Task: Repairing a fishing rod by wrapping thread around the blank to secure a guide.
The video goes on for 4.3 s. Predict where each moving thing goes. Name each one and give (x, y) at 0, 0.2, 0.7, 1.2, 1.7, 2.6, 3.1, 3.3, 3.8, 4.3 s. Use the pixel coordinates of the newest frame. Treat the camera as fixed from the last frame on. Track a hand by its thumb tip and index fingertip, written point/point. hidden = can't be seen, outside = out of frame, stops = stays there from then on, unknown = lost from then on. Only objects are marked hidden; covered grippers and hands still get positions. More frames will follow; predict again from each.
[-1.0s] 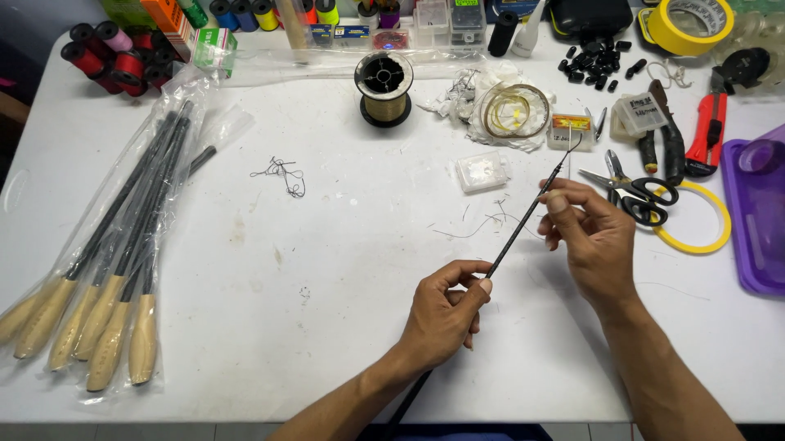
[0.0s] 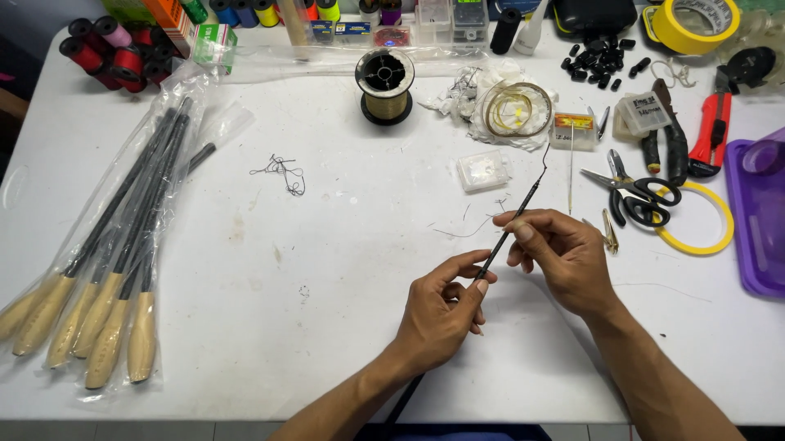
thin black fishing rod with line at its tip: (488, 262) (488, 263) (494, 264) (503, 270) (502, 270) (483, 268) (469, 259) stops
left hand: (485, 284)/(491, 253) (486, 284)/(492, 254) (488, 288)/(497, 258) (495, 295)/(506, 267) (495, 294)/(505, 267) (487, 278)/(484, 274) (472, 270)/(470, 264) stops
right hand: (520, 227)/(507, 231) (546, 206)/(534, 212) (573, 191)/(560, 200) (559, 198)/(545, 207) (564, 193)/(543, 202) (502, 248)/(490, 252) (534, 243)/(516, 196) (538, 238)/(534, 186) (528, 234)/(535, 194) (545, 234)/(544, 238)

